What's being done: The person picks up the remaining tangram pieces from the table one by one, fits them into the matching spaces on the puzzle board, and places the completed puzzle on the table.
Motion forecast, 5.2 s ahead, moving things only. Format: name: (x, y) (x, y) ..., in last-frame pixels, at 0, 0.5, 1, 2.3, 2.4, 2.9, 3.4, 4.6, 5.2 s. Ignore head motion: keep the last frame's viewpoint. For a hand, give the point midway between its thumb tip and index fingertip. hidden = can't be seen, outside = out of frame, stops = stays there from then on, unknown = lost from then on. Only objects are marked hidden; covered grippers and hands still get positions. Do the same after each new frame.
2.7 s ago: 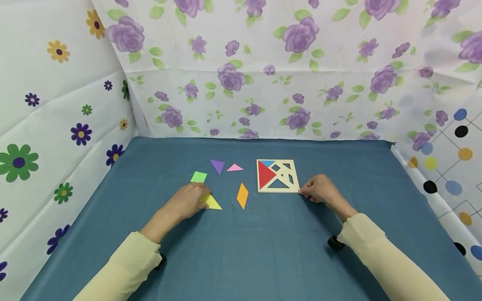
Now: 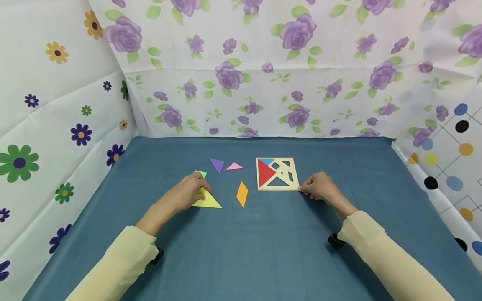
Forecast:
large yellow triangle tangram piece: (206, 200) (204, 202) (204, 204) (230, 184) (234, 182) (252, 175) (267, 173) (280, 175) (280, 177)
left hand: (206, 194) (204, 194) (201, 198) (225, 180) (229, 178) (247, 168) (263, 165) (276, 166) (279, 168)

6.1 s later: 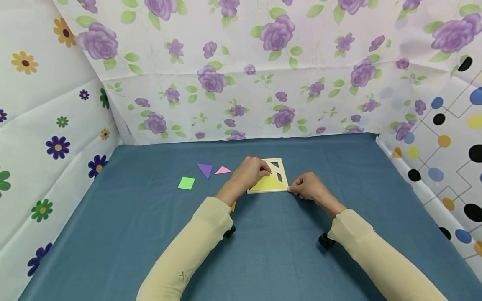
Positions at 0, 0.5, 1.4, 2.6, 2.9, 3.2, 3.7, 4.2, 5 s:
left hand: (267, 172) (267, 171) (263, 173) (259, 181) (258, 182) (256, 178) (247, 176) (235, 179) (231, 187)

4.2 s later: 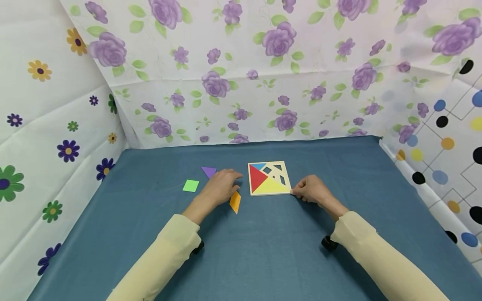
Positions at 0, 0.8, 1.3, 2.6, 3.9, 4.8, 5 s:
left hand: (239, 181) (234, 190) (234, 196) stops

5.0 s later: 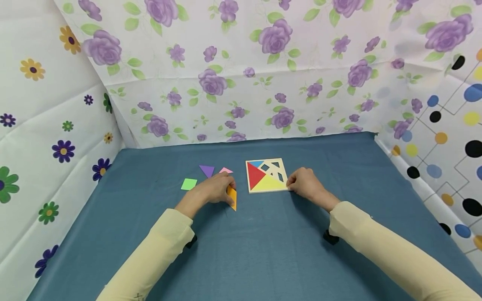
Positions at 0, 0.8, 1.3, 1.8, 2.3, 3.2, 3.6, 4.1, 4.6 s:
orange parallelogram tangram piece: (233, 198) (232, 198) (239, 194) (242, 186) (256, 169) (275, 174) (277, 175) (280, 177) (281, 177)
left hand: (232, 195) (229, 190) (232, 187) (237, 176) (249, 160) (269, 164) (272, 165) (276, 166) (277, 166)

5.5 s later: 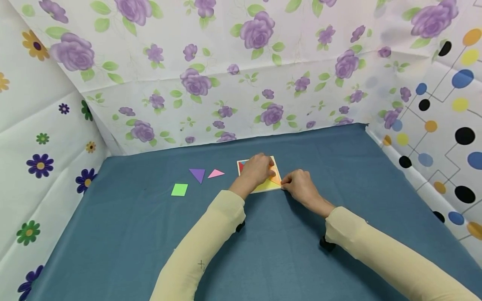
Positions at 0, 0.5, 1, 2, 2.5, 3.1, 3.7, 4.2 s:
left hand: (270, 169) (271, 169) (271, 170) (271, 172) (271, 172) (270, 172) (263, 166) (247, 164)

